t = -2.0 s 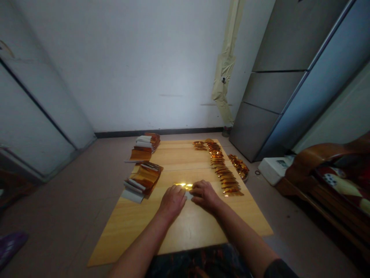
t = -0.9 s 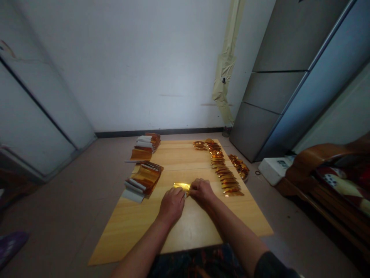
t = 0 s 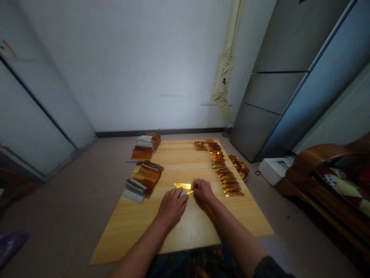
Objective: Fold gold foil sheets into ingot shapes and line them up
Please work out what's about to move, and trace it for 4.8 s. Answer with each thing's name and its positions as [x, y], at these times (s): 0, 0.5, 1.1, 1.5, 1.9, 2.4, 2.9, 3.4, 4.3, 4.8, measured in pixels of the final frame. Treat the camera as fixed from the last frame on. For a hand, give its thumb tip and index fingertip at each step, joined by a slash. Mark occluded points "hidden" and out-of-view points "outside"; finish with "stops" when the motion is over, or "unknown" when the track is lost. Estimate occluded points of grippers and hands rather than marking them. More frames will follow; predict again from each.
left hand: [185, 202]/[188, 198] [186, 199]/[187, 198] [181, 193]/[184, 193] [180, 193]/[183, 193] [181, 194]/[182, 194] [181, 195]/[182, 196] stops
right hand: [197, 191]/[191, 189] [193, 187]/[190, 188] [192, 194]/[189, 198] [189, 193]/[187, 193] [186, 195]/[183, 194] [185, 192]/[185, 192] [182, 191]/[183, 191] [181, 192]/[185, 190] [188, 189]/[185, 186] [190, 188]/[184, 187]

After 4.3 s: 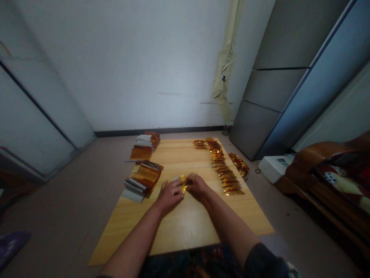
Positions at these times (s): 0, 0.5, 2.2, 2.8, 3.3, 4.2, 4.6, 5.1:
right hand: [188, 188]/[185, 185] [190, 187]/[184, 187] [182, 196]/[182, 197] [182, 199]/[180, 199] [186, 195]/[189, 199] [189, 195]/[187, 194] [189, 189]/[189, 191] [188, 188]/[189, 187]

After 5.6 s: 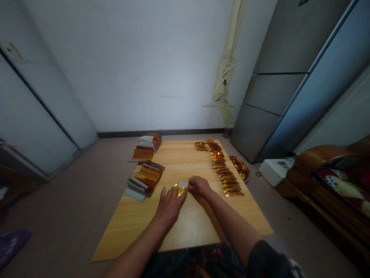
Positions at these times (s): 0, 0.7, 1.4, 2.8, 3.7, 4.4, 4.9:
left hand: [178, 199]/[186, 193] [181, 199]/[185, 194] [179, 189]/[180, 191] [179, 195]/[179, 192] [179, 197]/[180, 195] stops
right hand: [188, 188]/[189, 187] [192, 187]/[189, 186] [188, 197]/[187, 196] [186, 195]/[181, 197] [182, 193]/[182, 194] [182, 194]/[183, 193] [186, 193]/[183, 190]

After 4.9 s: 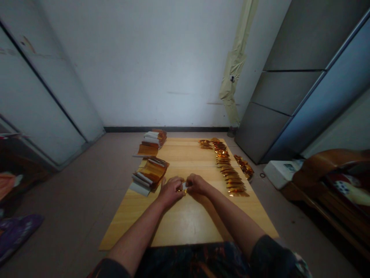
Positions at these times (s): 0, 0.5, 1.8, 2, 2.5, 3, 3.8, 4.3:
left hand: [183, 193]/[182, 192] [185, 192]/[182, 192] [185, 191]/[187, 190] [187, 190]/[187, 189] [182, 188]/[185, 190] [182, 184]/[187, 181] [184, 184]/[187, 184] [184, 184]/[187, 185]
right hand: [189, 190]/[187, 187] [190, 190]/[186, 192] [187, 192]/[188, 191] [189, 191]/[188, 192] [195, 189]/[194, 192] [197, 186]/[195, 187] stops

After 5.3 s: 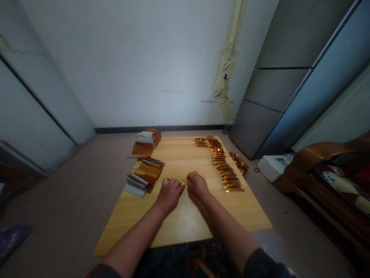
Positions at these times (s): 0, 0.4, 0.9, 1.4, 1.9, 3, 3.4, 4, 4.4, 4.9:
left hand: [183, 188]/[186, 188] [179, 190]/[183, 190] [176, 191]/[183, 190] [177, 192]/[183, 190] [176, 192]/[183, 191] [185, 182]/[184, 184] stops
right hand: [191, 181]/[188, 181] [191, 182]/[189, 183] [185, 184]/[188, 180] [196, 179]/[193, 180] [186, 181]/[183, 181] [189, 178]/[187, 176] [193, 175]/[191, 176] [198, 181]/[195, 181] [196, 183]/[192, 180] [193, 180]/[189, 176]

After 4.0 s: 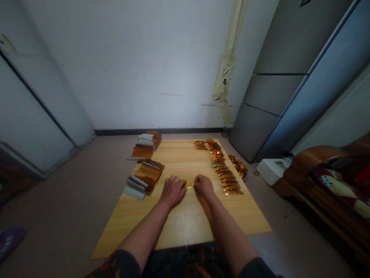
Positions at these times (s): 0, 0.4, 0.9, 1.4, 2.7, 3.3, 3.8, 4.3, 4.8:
left hand: [185, 187]/[186, 184] [185, 186]/[186, 182] [185, 184]/[184, 184] [185, 185]/[184, 184] [186, 186]/[185, 182] [185, 186]/[185, 180] [181, 182]/[183, 180] [179, 182]/[183, 179] [177, 182]/[183, 177]
right hand: [197, 184]/[195, 183] [195, 185]/[192, 182] [192, 182]/[188, 178] [190, 181]/[189, 180] [190, 181]/[189, 180] [193, 182]/[190, 179] [190, 183]/[188, 184] stops

